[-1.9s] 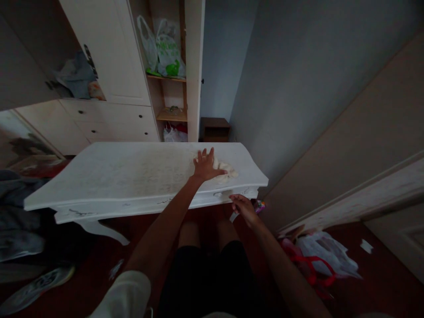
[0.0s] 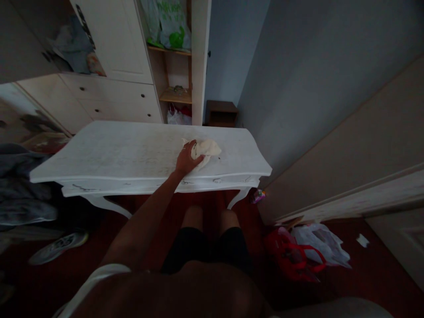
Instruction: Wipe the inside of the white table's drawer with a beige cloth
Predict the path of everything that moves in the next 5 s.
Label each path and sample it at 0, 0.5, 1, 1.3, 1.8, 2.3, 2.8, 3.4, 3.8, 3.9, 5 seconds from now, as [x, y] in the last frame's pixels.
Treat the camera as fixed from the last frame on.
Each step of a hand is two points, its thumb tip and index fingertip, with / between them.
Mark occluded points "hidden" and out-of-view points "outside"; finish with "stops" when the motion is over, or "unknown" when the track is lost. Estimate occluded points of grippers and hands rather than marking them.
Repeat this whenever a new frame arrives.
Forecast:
beige cloth: [204, 150] [204, 150] [204, 150] [204, 149] [202, 149] [202, 149] [202, 149] [202, 149] [202, 150] [201, 150] [198, 189]
white table drawer: [217, 182] [217, 182] [217, 182] [217, 182] [217, 182] [218, 184] [219, 191] [221, 203] [220, 207] stops
left hand: [203, 156]/[196, 141] [203, 156]/[196, 141] [202, 156]/[195, 141] [202, 154]/[195, 141] [201, 154]/[194, 140] [201, 154]/[194, 141] [201, 154]/[194, 141] [201, 154]/[193, 141] [202, 154]/[194, 141] [201, 154]/[193, 141] [202, 195]/[193, 181]

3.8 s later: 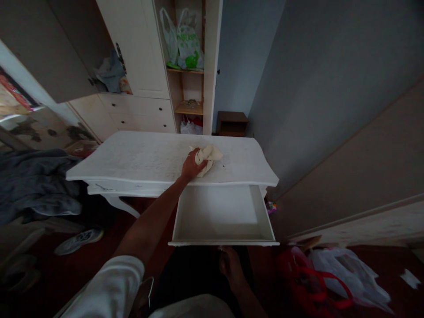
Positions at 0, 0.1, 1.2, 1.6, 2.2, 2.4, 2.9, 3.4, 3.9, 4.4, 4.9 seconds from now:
beige cloth: [207, 157] [207, 157] [202, 196] [206, 189] [242, 191] [243, 192] [253, 220] [247, 218] [201, 212] [204, 199] [203, 193]
left hand: [206, 161]/[199, 149] [206, 161]/[199, 149] [206, 201]/[198, 187] [218, 189]/[213, 182] [252, 195]/[248, 186] [252, 198]/[250, 187] [258, 230]/[260, 216] [249, 235]/[256, 235] [202, 226]/[206, 213] [205, 197]/[201, 188] [216, 189]/[212, 187]

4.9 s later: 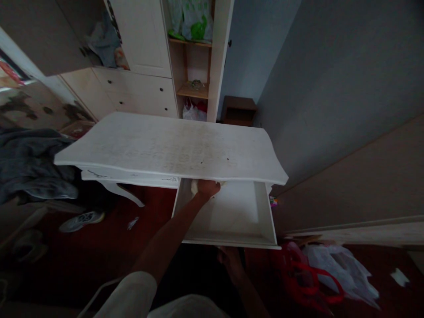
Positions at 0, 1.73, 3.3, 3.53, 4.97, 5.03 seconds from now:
beige cloth: [203, 186] [246, 213] [215, 213] [235, 215] [241, 203] [240, 205]
left hand: [217, 182]/[213, 180] [249, 215]/[249, 204] [219, 230]/[221, 217] [241, 232]/[243, 225] [243, 210]/[244, 196] [238, 205]/[242, 196]

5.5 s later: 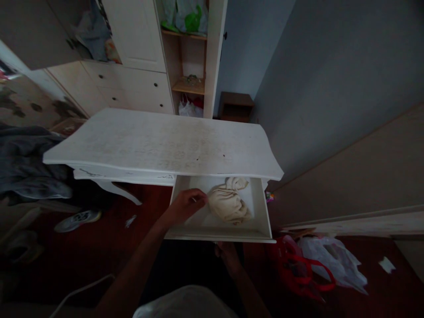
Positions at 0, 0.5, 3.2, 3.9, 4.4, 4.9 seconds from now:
beige cloth: [229, 201] [229, 201] [181, 207] [189, 229] [248, 234] [267, 213]

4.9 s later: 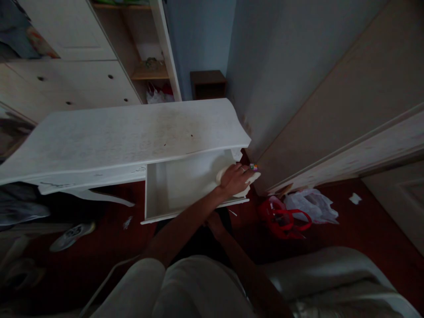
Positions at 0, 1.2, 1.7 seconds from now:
beige cloth: [240, 179] [149, 130] [152, 136]
left hand: [249, 181]/[255, 174] [147, 124]/[142, 116] [124, 133]/[122, 130]

